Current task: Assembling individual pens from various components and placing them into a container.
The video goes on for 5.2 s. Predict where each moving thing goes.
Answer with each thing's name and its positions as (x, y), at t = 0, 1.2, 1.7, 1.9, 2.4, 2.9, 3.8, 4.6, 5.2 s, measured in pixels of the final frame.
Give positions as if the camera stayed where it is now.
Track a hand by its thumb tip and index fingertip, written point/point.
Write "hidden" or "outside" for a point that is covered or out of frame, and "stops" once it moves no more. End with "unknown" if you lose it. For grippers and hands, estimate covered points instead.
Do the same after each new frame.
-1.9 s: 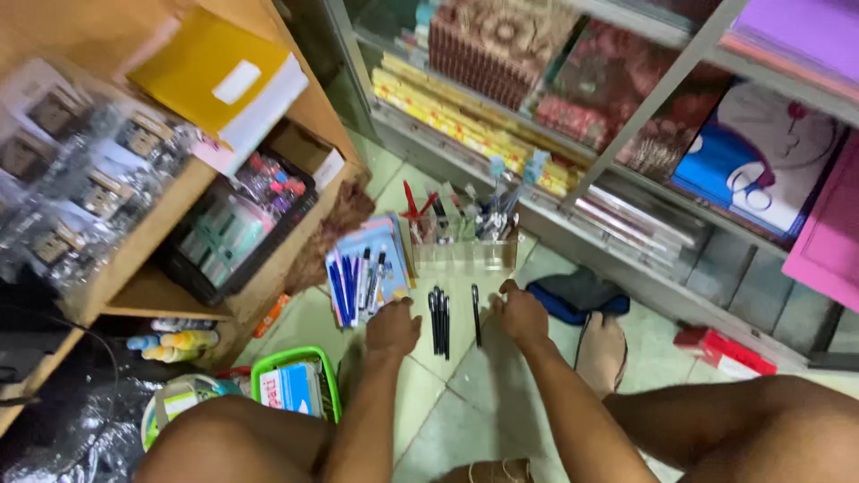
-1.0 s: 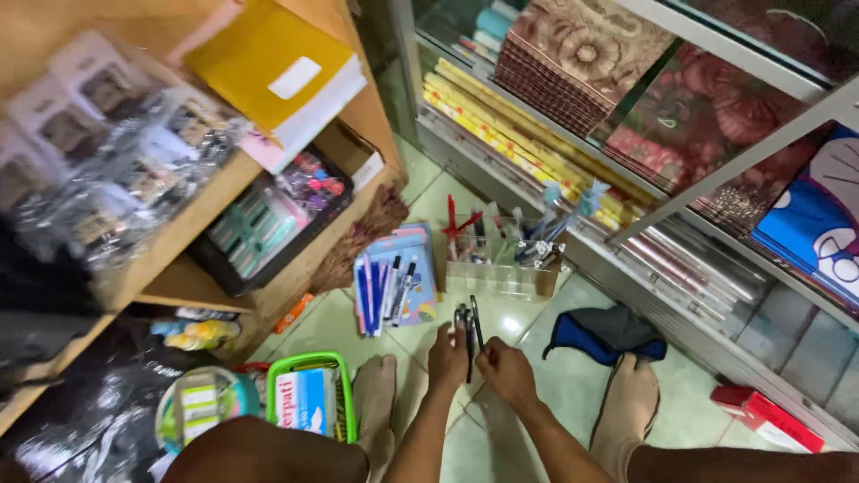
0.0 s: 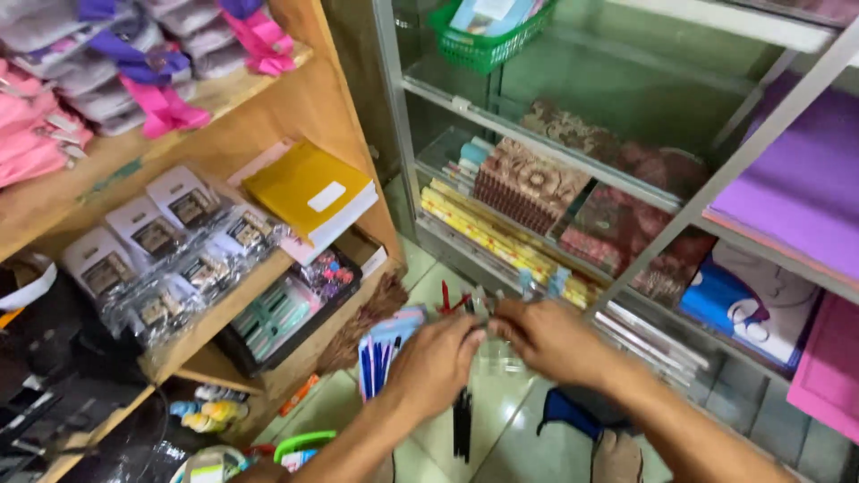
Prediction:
black pen: (472, 323) (471, 294) (483, 306) (487, 303) (486, 302) (486, 302) (480, 315) (406, 260) (440, 275)
left hand: (478, 333)/(476, 325) (471, 288)/(488, 284) (485, 313)/(485, 293) (483, 310)/(490, 289) (476, 308)/(484, 287) (472, 309)/(487, 286) (494, 315)/(479, 305) (420, 259)/(425, 237) (427, 259)/(434, 249)
right hand: (493, 318)/(501, 314) (536, 271)/(520, 274) (502, 288)/(526, 319) (506, 284)/(530, 321) (507, 292)/(518, 314) (507, 301)/(509, 305) (510, 311)/(507, 316) (585, 266)/(584, 268) (570, 272)/(568, 274)

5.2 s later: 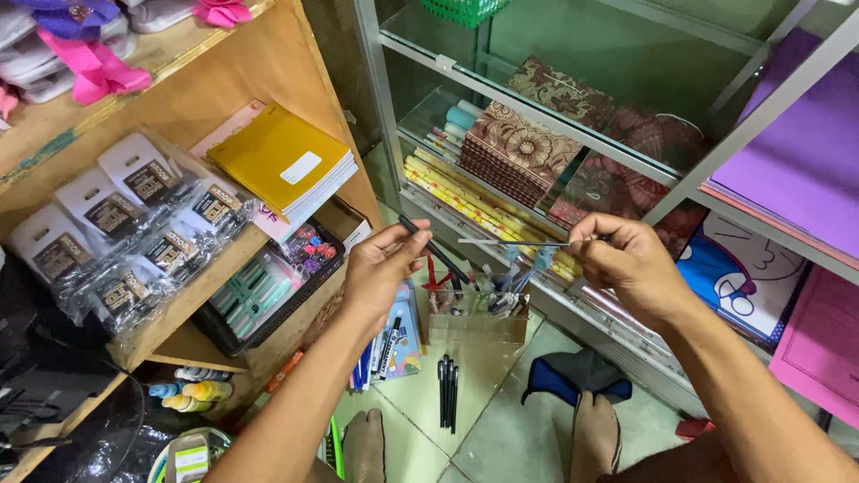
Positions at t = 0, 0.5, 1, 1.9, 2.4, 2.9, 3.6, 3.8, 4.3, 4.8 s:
black pen: (434, 250) (434, 251) (434, 250) (477, 280) (481, 286) (485, 285) (478, 282) stops
left hand: (419, 235)/(427, 224) (433, 259)/(441, 237) (434, 258)/(442, 236) (481, 296)/(488, 273) (480, 299)/(489, 274) (480, 299)/(489, 273) (482, 292)/(486, 271) stops
right hand: (578, 249)/(575, 251) (573, 248)/(571, 252) (575, 249)/(573, 252) (508, 285)/(511, 279) (496, 272)/(504, 285) (503, 275)/(517, 288) (548, 248)/(534, 245) (550, 239)/(537, 222) (529, 247)/(518, 235) (512, 264)/(505, 263)

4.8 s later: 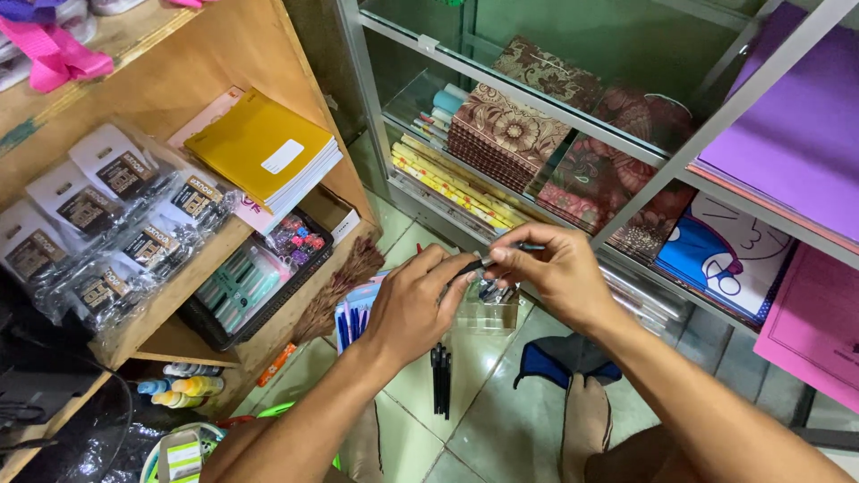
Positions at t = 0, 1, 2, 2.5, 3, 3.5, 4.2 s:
black pen: (470, 267) (475, 269) (512, 278) (515, 267) (449, 299) (438, 301) (436, 310)
left hand: (470, 279)/(474, 256) (474, 280)/(476, 261) (433, 290)/(437, 242) (433, 283)/(443, 253) (412, 269)/(417, 259) (380, 302)/(384, 287) (417, 389)/(419, 381)
right hand: (500, 251)/(493, 251) (497, 256)/(513, 268) (533, 262)/(534, 249) (529, 255)/(532, 247) (454, 297)/(453, 293) (448, 299)/(441, 290) (441, 372)/(461, 370)

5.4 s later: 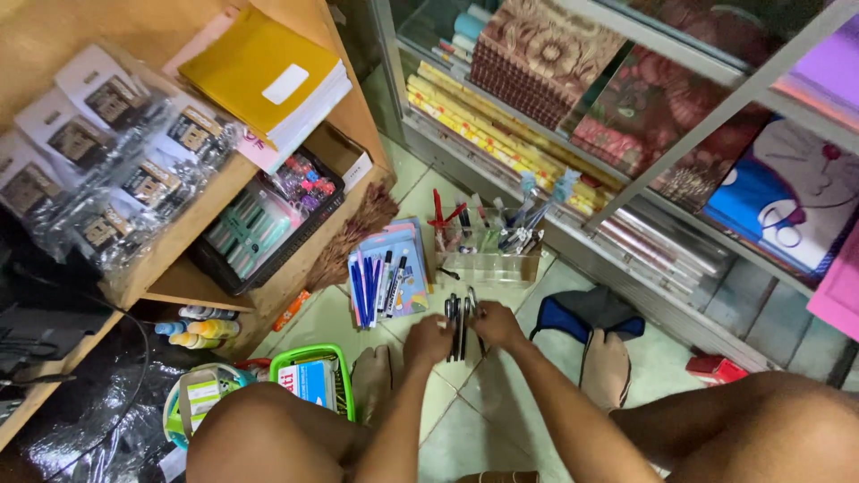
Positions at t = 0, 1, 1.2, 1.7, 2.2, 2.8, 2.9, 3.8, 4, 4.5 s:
black pen: (471, 307) (502, 236) (506, 236) (471, 228) (481, 228) (494, 233) (499, 232) (473, 235) (445, 231) (407, 226)
thin pen ink refill: hidden hidden hidden hidden hidden hidden hidden (525, 216) (538, 193) (561, 170)
left hand: (451, 323)/(446, 322) (514, 239)/(528, 235) (528, 232)/(530, 232) (489, 225)/(486, 205) (481, 246)/(491, 211) (497, 252)/(501, 219) (498, 249)/(503, 218) (477, 235)/(486, 219) (450, 231)/(451, 216) (416, 195)/(426, 181)
right hand: (468, 321)/(479, 321) (528, 239)/(543, 234) (547, 218)/(551, 223) (580, 201)/(564, 211) (516, 228)/(521, 203) (515, 229)/(523, 227) (519, 226)/(525, 226) (557, 210)/(547, 198) (615, 179)/(597, 175) (654, 163)/(645, 156)

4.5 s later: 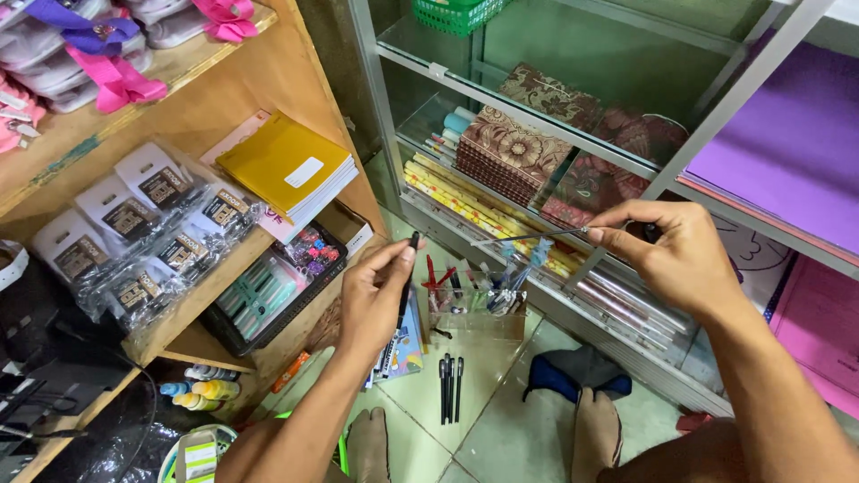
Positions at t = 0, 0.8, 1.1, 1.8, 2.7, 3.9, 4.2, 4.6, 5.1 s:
black pen: (407, 282) (397, 248) (377, 238) (421, 253) (444, 264) stops
thin pen ink refill: (529, 237) (472, 258) (449, 279) (468, 311) (474, 276) (466, 282) stops
left hand: (414, 257)/(423, 245) (417, 259)/(407, 226) (404, 257)/(392, 230) (446, 287)/(446, 256) (472, 299)/(466, 271) (469, 299)/(461, 276) (468, 297)/(457, 280) stops
right hand: (598, 234)/(592, 228) (529, 271)/(521, 275) (495, 308)/(490, 311) (497, 288)/(480, 294) (481, 276)/(483, 275) (487, 277)/(498, 278) (488, 281)/(489, 277) (491, 277)/(496, 268) (485, 293)/(510, 302)

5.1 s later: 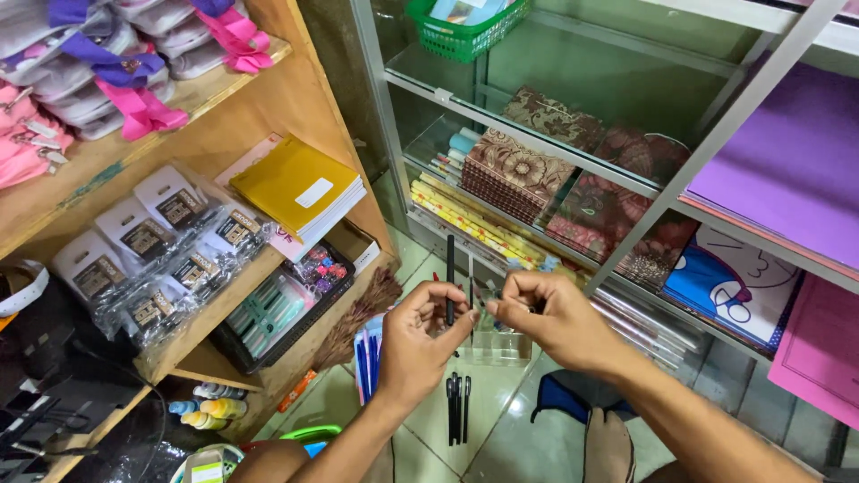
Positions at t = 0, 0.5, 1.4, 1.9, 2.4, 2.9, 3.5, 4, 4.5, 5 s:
black pen: (450, 279) (451, 280) (425, 275) (407, 267) (409, 268) (379, 253) (407, 267) (464, 310) (439, 309) (466, 310)
thin pen ink refill: (471, 294) (469, 303) (452, 310) (484, 299) (474, 301) (474, 303) (477, 298) hidden hidden hidden
left hand: (475, 318)/(464, 302) (477, 320)/(464, 306) (445, 294)/(429, 280) (391, 265)/(405, 253) (398, 268)/(405, 253) (399, 268)/(406, 255) (435, 278)/(440, 266) (475, 315)/(471, 299) (466, 300)/(466, 291) (459, 308)/(480, 306)
right hand: (490, 309)/(514, 318) (486, 320)/(488, 280) (476, 333)/(470, 339) (537, 307)/(534, 316) (523, 332)/(525, 344) (524, 331)/(526, 343) (514, 319)/(526, 324) (524, 299)/(529, 304) (510, 296)/(501, 290) (519, 291)/(518, 278)

